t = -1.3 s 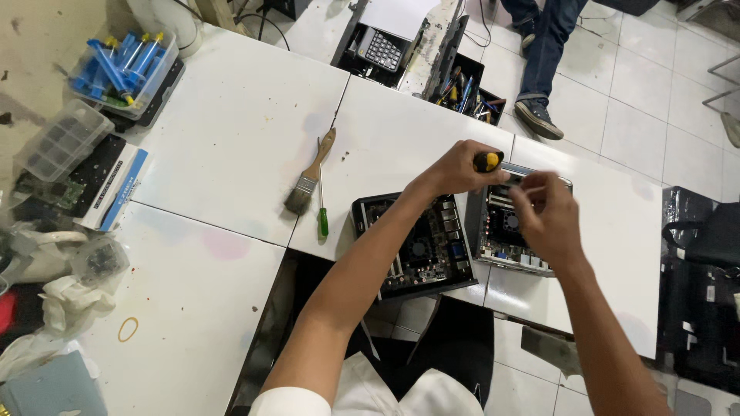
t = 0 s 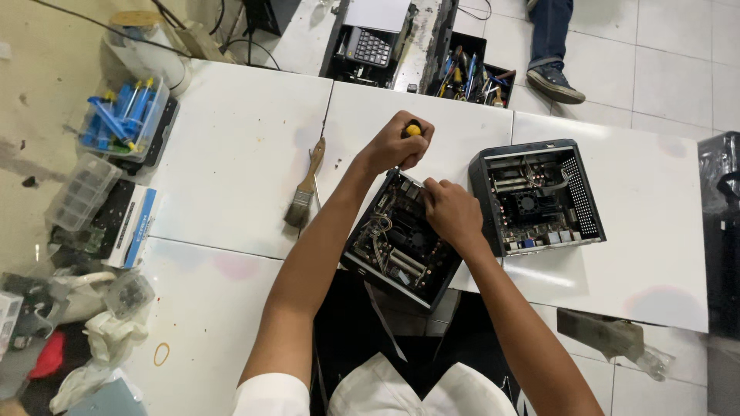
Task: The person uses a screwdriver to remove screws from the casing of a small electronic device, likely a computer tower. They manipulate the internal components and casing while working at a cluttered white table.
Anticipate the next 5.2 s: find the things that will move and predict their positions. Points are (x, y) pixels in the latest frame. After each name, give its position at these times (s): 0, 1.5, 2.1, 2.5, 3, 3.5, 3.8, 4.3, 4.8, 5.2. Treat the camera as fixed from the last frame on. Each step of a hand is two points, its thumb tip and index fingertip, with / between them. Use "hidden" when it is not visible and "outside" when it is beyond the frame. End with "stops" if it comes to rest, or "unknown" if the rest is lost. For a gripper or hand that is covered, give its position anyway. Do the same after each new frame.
yellow and black screwdriver: (410, 134) (404, 155) (400, 160) (403, 161) (399, 156) (423, 149) (416, 158) (416, 161) (405, 168) (428, 164)
open black mini computer case: (405, 240) (402, 247) (417, 249) (417, 247) (419, 240) (422, 234) (416, 234) (415, 235) (414, 238) (415, 245)
left hand: (429, 145)/(419, 158) (419, 133)/(421, 158) (431, 147)/(413, 175) (423, 151)/(415, 176) (405, 132)/(415, 165) (394, 167)/(384, 160) (439, 241)/(418, 206) (436, 244)/(420, 215) (435, 246)/(420, 217) (431, 252)/(424, 222)
right hand: (423, 192)/(428, 193) (420, 196)/(422, 195) (422, 196)/(420, 191) (420, 193)/(421, 190) (430, 188)/(436, 187) (413, 150)/(417, 142) (410, 160)/(441, 166) (425, 163)/(430, 159) (399, 161)/(389, 140) (425, 159)/(431, 156)

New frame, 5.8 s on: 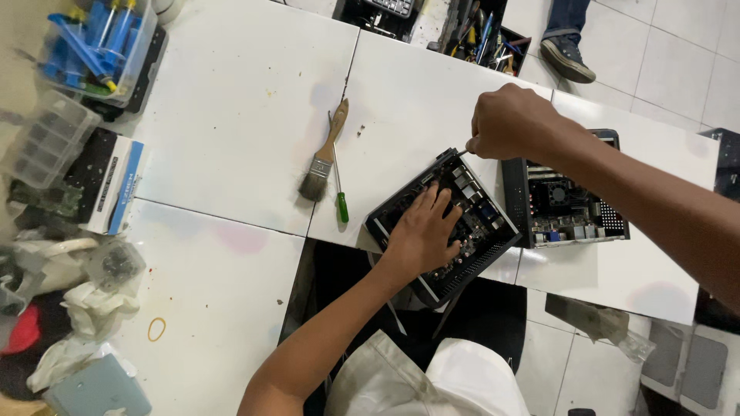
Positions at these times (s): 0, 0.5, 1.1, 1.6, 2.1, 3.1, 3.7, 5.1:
yellow and black screwdriver: (478, 144) (481, 153) (476, 150) (476, 139) (479, 146) (554, 231) (542, 238) (479, 142)
open black mini computer case: (444, 228) (440, 225) (439, 220) (441, 221) (436, 214) (441, 220) stops
right hand: (478, 141)/(479, 137) (485, 158)/(486, 154) (473, 154)/(471, 147) (471, 149)/(480, 139) (495, 141)/(469, 139) (547, 242)/(573, 226) (550, 239)/(561, 232) (481, 134)/(488, 120)

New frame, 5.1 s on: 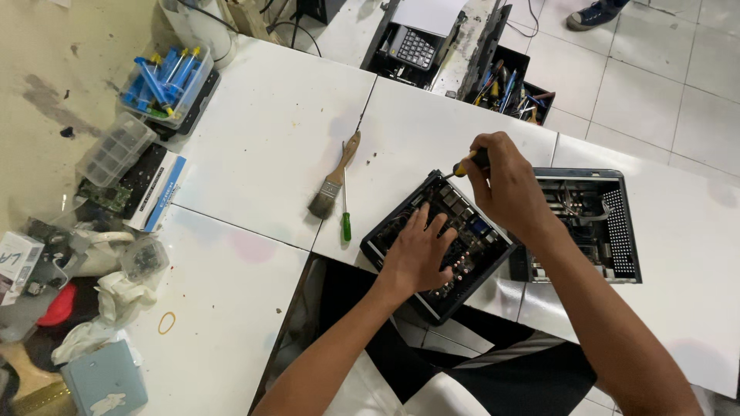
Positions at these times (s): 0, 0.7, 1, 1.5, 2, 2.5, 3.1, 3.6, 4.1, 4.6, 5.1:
yellow and black screwdriver: (466, 166) (453, 158) (450, 157) (450, 159) (451, 157) (456, 147) (457, 158) (459, 159) (464, 156) (464, 160) (460, 161)
open black mini computer case: (438, 246) (435, 244) (435, 245) (434, 244) (435, 245) (437, 255) (434, 247) (425, 253) stops
left hand: (448, 266)/(452, 233) (449, 266)/(452, 233) (448, 266)/(452, 233) (447, 267)/(451, 234) (448, 268)/(452, 237) (464, 169)/(458, 106) (487, 140)/(498, 155) (486, 153)/(462, 175) (495, 136)/(467, 168) (495, 142)/(470, 171) (487, 142)/(465, 172)
right hand: (468, 159)/(473, 147) (456, 156)/(454, 140) (452, 155)/(460, 145) (450, 151)/(468, 157) (458, 165)/(455, 151) (452, 148)/(453, 132) (451, 208)/(462, 200) (457, 216)/(453, 203) stops

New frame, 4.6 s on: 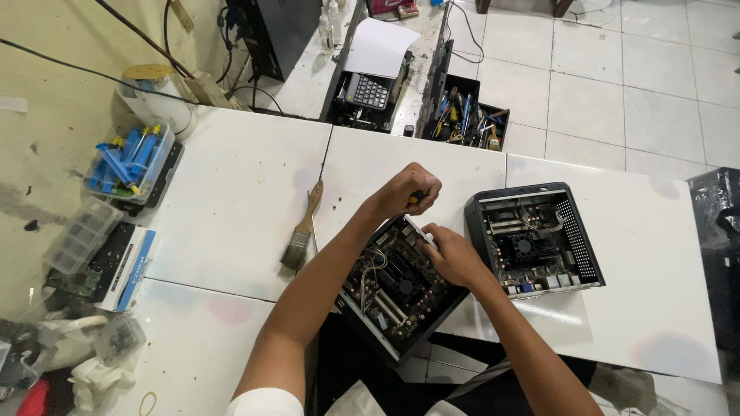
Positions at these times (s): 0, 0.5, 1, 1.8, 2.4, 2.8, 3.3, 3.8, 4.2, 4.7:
yellow and black screwdriver: (415, 198) (412, 199) (413, 206) (409, 194) (406, 195) (413, 202) (403, 210) (419, 181) (422, 180) (425, 185)
left hand: (438, 178)/(423, 207) (431, 179)/(419, 207) (432, 191)/(418, 215) (429, 207)/(416, 214) (433, 201)/(411, 211) (440, 205)/(418, 216) (422, 191)/(411, 215) (422, 182)/(430, 181) (435, 193)/(439, 188) (442, 188)/(431, 190)
right hand: (425, 246)/(420, 236) (425, 246)/(420, 235) (419, 246)/(420, 235) (420, 208)/(422, 201) (438, 252)/(438, 243) (438, 253)/(440, 251) stops

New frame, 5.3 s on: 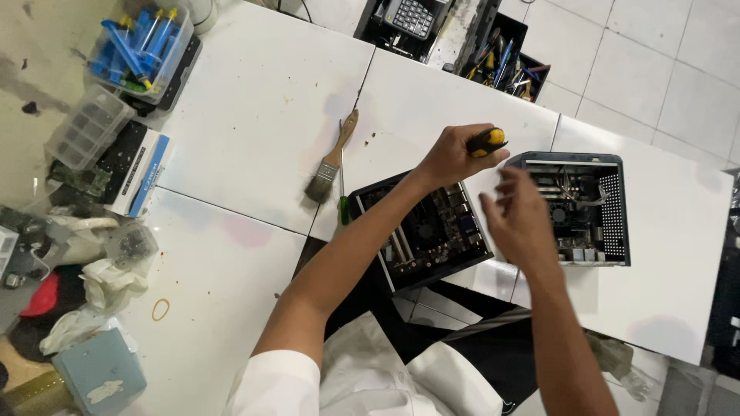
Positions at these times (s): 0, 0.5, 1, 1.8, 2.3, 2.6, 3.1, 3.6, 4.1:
left hand: (505, 151)/(488, 150) (509, 159)/(490, 167) (498, 172)/(488, 173) (499, 178)/(480, 176) (490, 170)/(490, 167) (498, 167)/(482, 165) (499, 173)/(486, 172) (494, 178)/(495, 168) (489, 191)/(492, 171)
right hand: (481, 199)/(499, 174) (483, 152)/(500, 151) (474, 152)/(480, 150) (476, 160)/(487, 161) (465, 158)/(476, 129) (473, 138)/(491, 135) (485, 170)/(468, 153) (507, 169)/(466, 165) (500, 161)/(475, 154)

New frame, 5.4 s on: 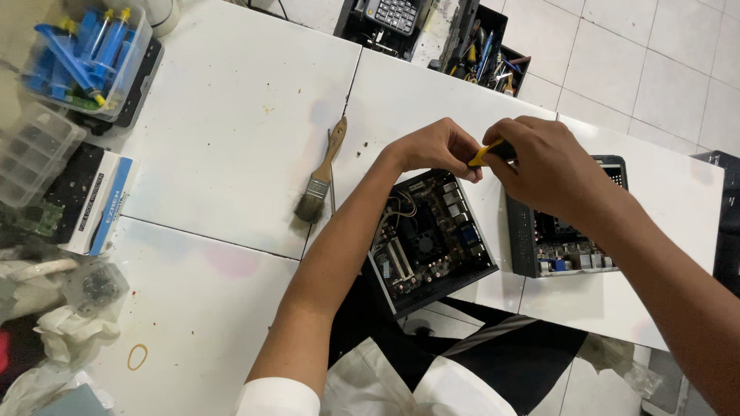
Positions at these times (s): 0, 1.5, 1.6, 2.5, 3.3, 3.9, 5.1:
left hand: (475, 180)/(491, 168) (476, 183)/(491, 166) (475, 179)/(488, 169) (479, 171)/(491, 163) (480, 180)/(488, 152) (473, 193)/(485, 165) (454, 171)/(473, 151)
right hand: (490, 159)/(487, 145) (505, 168)/(474, 169) (496, 165)/(458, 155) (468, 168)/(458, 124) (477, 146)/(490, 130) (492, 170)/(458, 157) (488, 168)/(470, 141)

